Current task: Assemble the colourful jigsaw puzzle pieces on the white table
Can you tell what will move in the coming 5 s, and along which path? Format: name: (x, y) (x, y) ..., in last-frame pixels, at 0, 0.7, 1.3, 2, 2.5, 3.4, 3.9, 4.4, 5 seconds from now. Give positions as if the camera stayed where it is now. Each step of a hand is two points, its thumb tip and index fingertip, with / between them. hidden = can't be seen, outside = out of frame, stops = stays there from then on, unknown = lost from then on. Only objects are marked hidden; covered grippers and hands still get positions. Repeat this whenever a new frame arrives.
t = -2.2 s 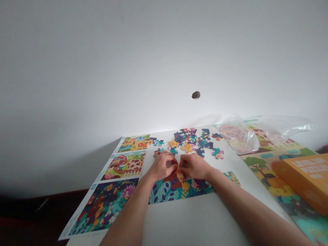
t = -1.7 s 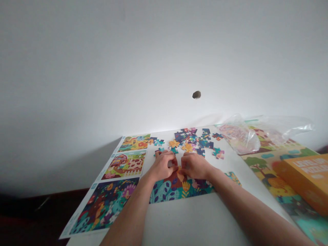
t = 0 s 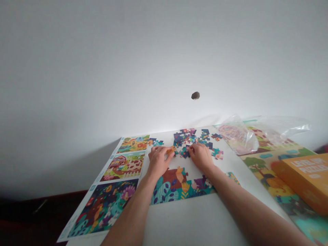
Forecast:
left hand: (172, 153)/(171, 150) (166, 156)/(168, 154) (173, 156)/(173, 157) (176, 161)/(177, 155) (182, 168)/(182, 161) (182, 176)/(182, 169) (181, 175)/(181, 169) (169, 156)/(168, 152) (170, 157)/(171, 153)
right hand: (189, 148)/(190, 151) (184, 157)/(185, 153) (187, 154)/(184, 152) (186, 157)/(179, 152) (199, 148)/(195, 142) (197, 149)/(194, 148) (192, 152)/(192, 150) (196, 153)/(198, 150) (193, 153)/(192, 145)

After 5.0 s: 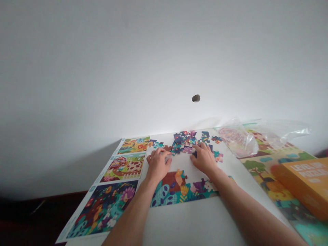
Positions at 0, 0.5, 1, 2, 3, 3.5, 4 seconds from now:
navy and teal puzzle piece: (177, 150) (177, 150) (180, 151) (181, 156) (182, 159) (182, 159) (185, 159)
left hand: (170, 159)/(171, 155) (172, 162)/(178, 160) (168, 164)/(177, 152) (174, 163)/(177, 153) (176, 161)/(178, 158) (177, 163)/(178, 156) (176, 160)/(179, 158)
right hand: (193, 155)/(193, 148) (189, 157)/(184, 150) (183, 160)/(184, 157) (189, 157)/(183, 154) (183, 164)/(182, 157) (182, 164)/(182, 155) (188, 157)/(185, 155)

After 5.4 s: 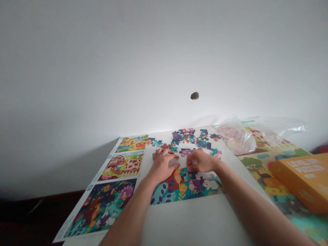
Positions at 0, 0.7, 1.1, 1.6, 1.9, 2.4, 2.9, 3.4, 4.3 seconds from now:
navy and teal puzzle piece: (189, 172) (187, 173) (186, 173) (186, 168) (186, 150) (186, 143) hidden hidden hidden
left hand: (178, 164)/(178, 159) (178, 164)/(179, 159) (178, 163)/(179, 159) (178, 165)/(180, 160) (184, 171)/(182, 165) (187, 180)/(192, 181) (180, 166)/(184, 166) (163, 154)/(164, 150) (170, 157)/(171, 151)
right hand: (190, 170)/(190, 170) (188, 176)/(190, 171) (188, 173)/(190, 170) (186, 164)/(189, 164) (189, 147)/(189, 148) (190, 151)/(188, 144) (186, 153)/(185, 146) (184, 155)/(184, 150) (189, 155)/(184, 153)

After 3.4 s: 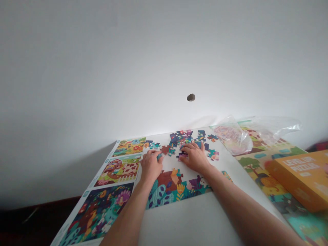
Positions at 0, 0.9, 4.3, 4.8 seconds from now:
pink and purple puzzle piece: (182, 155) (184, 154) hidden (189, 154)
left hand: (161, 157)/(162, 152) (167, 159)/(169, 153) (171, 157)/(170, 150) unknown
right hand: (181, 157)/(181, 152) (186, 157)/(181, 155) (172, 157)/(169, 149) unknown

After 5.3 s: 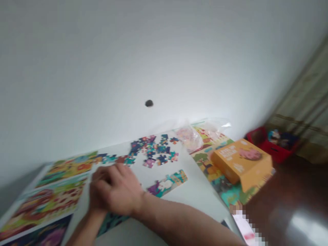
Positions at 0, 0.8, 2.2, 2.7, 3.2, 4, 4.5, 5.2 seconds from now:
pink and purple puzzle piece: (149, 163) (149, 163) (149, 163) (149, 163) hidden hidden (144, 165) (139, 163)
right hand: (92, 189)/(90, 182) (108, 191)/(92, 183) unknown

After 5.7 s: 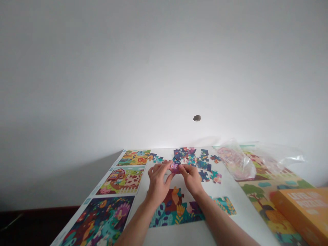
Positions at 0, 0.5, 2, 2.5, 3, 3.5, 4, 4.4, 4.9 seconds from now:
pink and purple puzzle piece: (175, 167) (175, 168) (171, 164) (163, 168) (174, 165) (174, 167) (165, 170) stops
left hand: (172, 174)/(173, 162) (171, 173)/(172, 159) (168, 169)/(167, 159) (161, 172)/(161, 165) (169, 170)/(172, 165) (171, 175)/(172, 168) (163, 174)/(164, 171) stops
right hand: (180, 165)/(178, 174) (180, 165)/(181, 176) (181, 164)/(179, 173) (185, 163)/(182, 169) (179, 166)/(177, 166) (179, 168)/(178, 168) (182, 171)/(183, 162) (179, 175)/(179, 165) (184, 172)/(184, 165)

